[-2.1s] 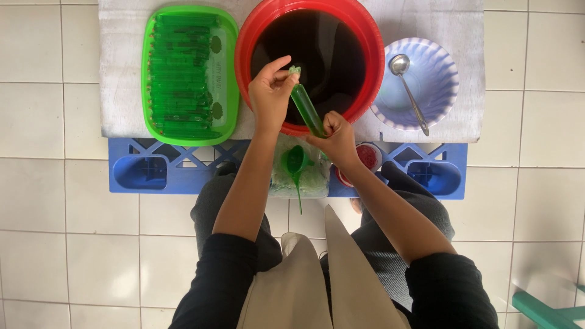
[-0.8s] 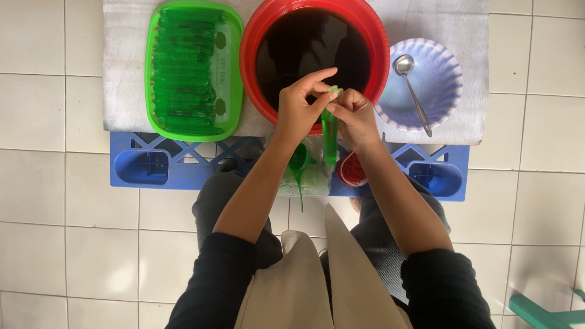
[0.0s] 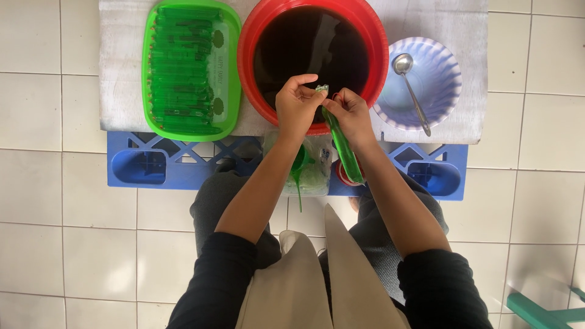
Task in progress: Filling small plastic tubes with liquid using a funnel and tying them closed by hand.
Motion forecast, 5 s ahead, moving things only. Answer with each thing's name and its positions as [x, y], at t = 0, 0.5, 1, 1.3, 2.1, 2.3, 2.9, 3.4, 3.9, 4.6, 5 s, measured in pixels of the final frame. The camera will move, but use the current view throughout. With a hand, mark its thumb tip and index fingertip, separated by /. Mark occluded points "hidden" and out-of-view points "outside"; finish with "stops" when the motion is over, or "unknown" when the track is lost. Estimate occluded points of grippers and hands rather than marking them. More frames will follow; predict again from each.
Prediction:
plastic tube of green liquid: [342, 143] [339, 144] [343, 144] [333, 137] [334, 139] [334, 136] [340, 146] [333, 134] [306, 120] [295, 94] [328, 113]
left hand: [323, 93]/[317, 77] [315, 91]/[305, 81] [330, 94]/[313, 82] [323, 90]/[311, 78] [324, 87]/[307, 82] [297, 63]/[319, 74] [335, 117]/[336, 104] [332, 95]/[325, 97] [301, 75]/[296, 77] [257, 60]/[252, 63] [341, 103]/[342, 92]
right hand: [325, 100]/[337, 110] [319, 102]/[325, 112] [327, 98]/[331, 110] [326, 98]/[330, 109] [323, 102]/[324, 106] [328, 104]/[327, 107] [333, 113]/[330, 110] [333, 96]/[332, 103] [295, 140]/[291, 152] [330, 111]/[333, 129] [347, 99]/[339, 105]

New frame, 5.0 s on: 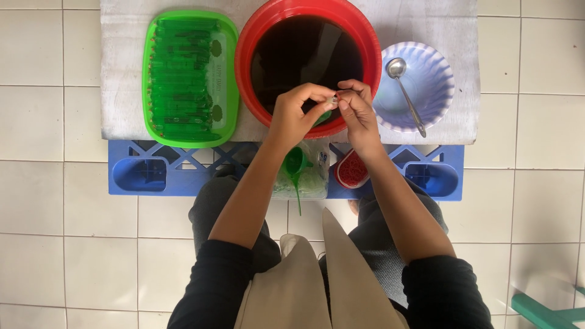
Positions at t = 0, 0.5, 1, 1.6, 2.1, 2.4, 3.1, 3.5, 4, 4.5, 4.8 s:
plastic tube of green liquid: [324, 114] [328, 121] [325, 124] [314, 138] [318, 170] [329, 192] [301, 203] [319, 183] [342, 158] [364, 135] [328, 189]
red rubber band: [335, 99] [337, 104] [338, 109] [336, 110] [340, 151] [357, 171] [315, 185] [341, 194] [365, 185] [359, 175] hidden
left hand: [336, 104]/[337, 93] [334, 112]/[345, 94] [333, 111]/[337, 107] [326, 121]/[321, 121] [332, 145]/[320, 148] [344, 173]/[323, 179] [313, 174]/[286, 186] [361, 164]/[341, 163] [349, 180]/[333, 187] [361, 157]/[339, 160] [351, 175]/[335, 174]
right hand: [342, 101]/[335, 107] [335, 109]/[335, 111] [336, 110]/[338, 117] [345, 121]/[356, 82] [338, 163]/[341, 154] [369, 166]/[367, 164] [326, 183]/[330, 186] [311, 226]/[324, 223] [361, 190]/[364, 190] [360, 198]/[358, 198] [403, 175]/[399, 187]

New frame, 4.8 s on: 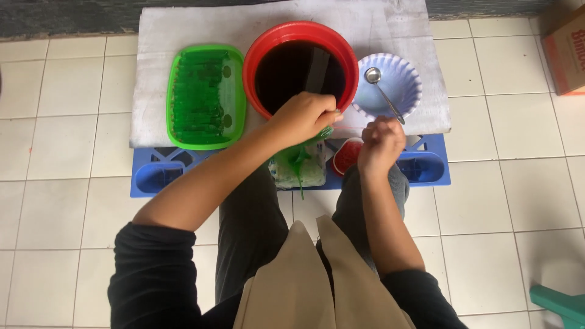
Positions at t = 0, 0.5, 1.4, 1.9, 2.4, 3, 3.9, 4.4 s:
plastic tube of green liquid: [322, 133] [321, 98] [312, 106] [312, 115] [307, 118] [314, 133] [308, 105] [301, 99]
left hand: [338, 119]/[326, 120] [324, 111]/[316, 117] [314, 88]/[313, 97] [308, 84]/[312, 94] [309, 98]/[310, 89] [311, 120]/[314, 117] [303, 90]/[304, 91] [294, 81]/[296, 85]
right hand: [381, 125]/[379, 137] [363, 117]/[352, 104] [310, 104]/[320, 74] [312, 101]/[316, 83] [305, 108]/[311, 96] [309, 126]/[318, 115] [308, 99]/[309, 95] [305, 90]/[302, 87]

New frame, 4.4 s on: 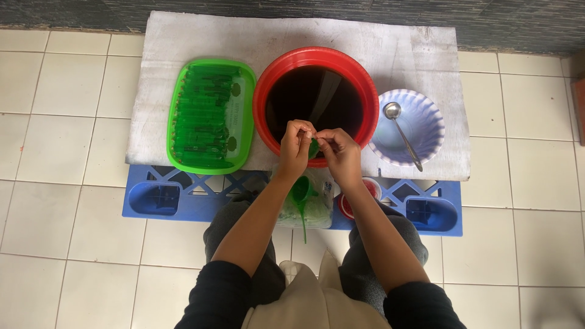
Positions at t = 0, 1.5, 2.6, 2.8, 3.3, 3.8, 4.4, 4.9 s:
plastic tube of green liquid: [314, 148] [313, 149] [310, 163] [310, 160] [322, 156] [320, 167] [315, 170] [313, 160]
left hand: [308, 128]/[310, 131] [308, 132]/[308, 116] [321, 141]/[317, 119] [314, 132]/[312, 114] [326, 144]/[322, 121] [323, 163]/[327, 136] [324, 161]/[326, 131] [320, 150]/[318, 129]
right hand: [319, 138]/[316, 135] [322, 146]/[318, 145] [319, 154]/[317, 152] [324, 147]/[321, 145] [323, 141]/[323, 136] [315, 156]/[319, 149] [318, 156]/[316, 150] [318, 147]/[319, 145]

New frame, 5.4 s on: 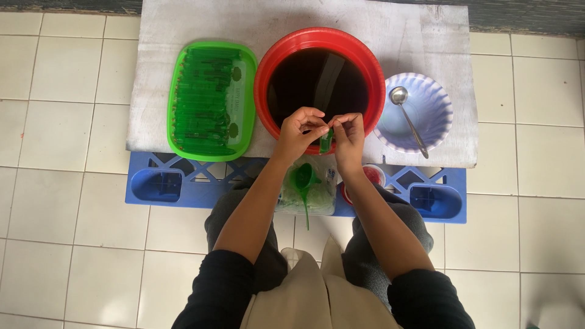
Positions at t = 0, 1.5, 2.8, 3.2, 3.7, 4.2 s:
plastic tube of green liquid: [325, 141] [328, 142] [315, 146] [316, 149] [331, 149] [326, 155]
left hand: [329, 129]/[325, 115] [327, 127]/[324, 126] [329, 132]/[329, 114] [333, 130]/[337, 118] [330, 139]/[337, 134] [328, 140]/[330, 141]
right hand: [337, 120]/[339, 120] [334, 121]/[339, 98] [324, 135]/[332, 112] [325, 133]/[331, 118] [326, 142]/[337, 133] [325, 147]/[337, 137]

